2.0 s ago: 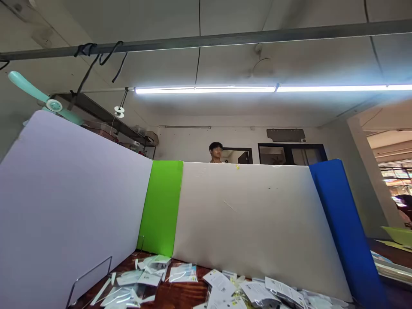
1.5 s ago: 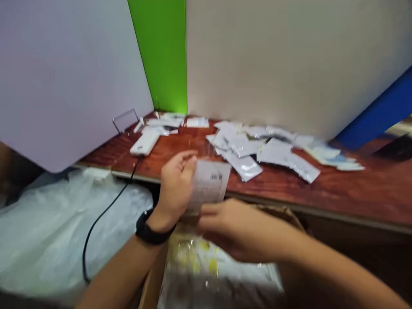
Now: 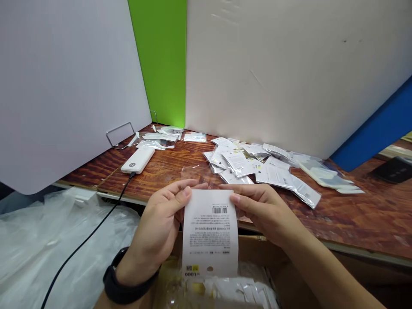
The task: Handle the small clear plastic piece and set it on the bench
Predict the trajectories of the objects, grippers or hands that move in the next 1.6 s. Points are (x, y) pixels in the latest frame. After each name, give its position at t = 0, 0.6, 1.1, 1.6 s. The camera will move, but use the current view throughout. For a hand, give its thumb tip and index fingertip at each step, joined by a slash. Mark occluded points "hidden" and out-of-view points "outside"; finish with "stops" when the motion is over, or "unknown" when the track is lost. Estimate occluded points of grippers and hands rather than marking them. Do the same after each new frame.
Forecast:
white printed card in clear sleeve: (210, 232) (221, 246) (227, 253) (227, 253)
left hand: (196, 186)/(198, 180) (203, 201)/(205, 196) (192, 217)/(209, 220) (187, 218)/(208, 220)
right hand: (230, 195)/(216, 189) (243, 207)/(239, 206) (252, 210)/(249, 215) (252, 207)/(246, 210)

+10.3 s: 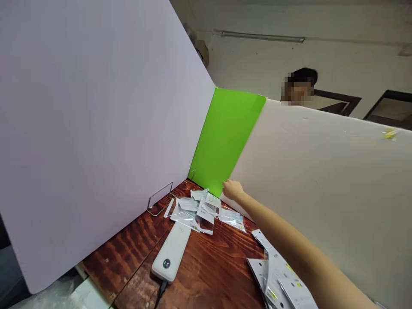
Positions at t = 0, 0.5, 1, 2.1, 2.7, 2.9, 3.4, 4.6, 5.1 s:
small clear plastic piece: hidden (204, 186) (284, 279) hidden hidden hidden hidden hidden hidden
right hand: (223, 186)/(225, 183) (201, 187)/(202, 187) (301, 289)/(283, 269) unknown

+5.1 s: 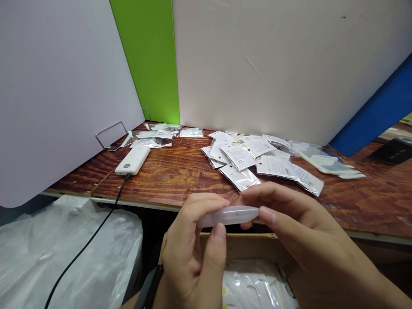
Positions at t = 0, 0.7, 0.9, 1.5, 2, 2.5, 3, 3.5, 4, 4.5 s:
right hand: (252, 205)/(243, 198) (253, 207)/(237, 203) (252, 210)/(237, 203) (255, 218)/(241, 209) (253, 212)/(239, 193) (256, 215)/(239, 200) (254, 214)/(238, 198) (255, 216)/(242, 205) (252, 219)/(241, 204) (252, 220)/(241, 205)

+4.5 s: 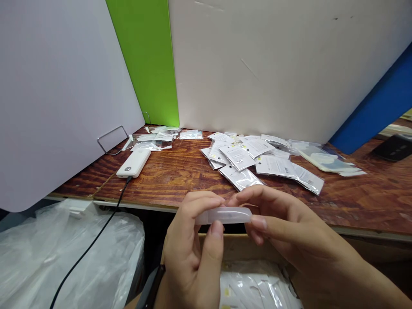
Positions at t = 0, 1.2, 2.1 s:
small clear plastic piece: (223, 215) (189, 171) (176, 170)
left hand: (216, 222)/(222, 204) (240, 257)/(232, 232) (169, 171)/(171, 174)
right hand: (248, 218)/(238, 203) (197, 170)/(194, 168) (184, 171)/(179, 169)

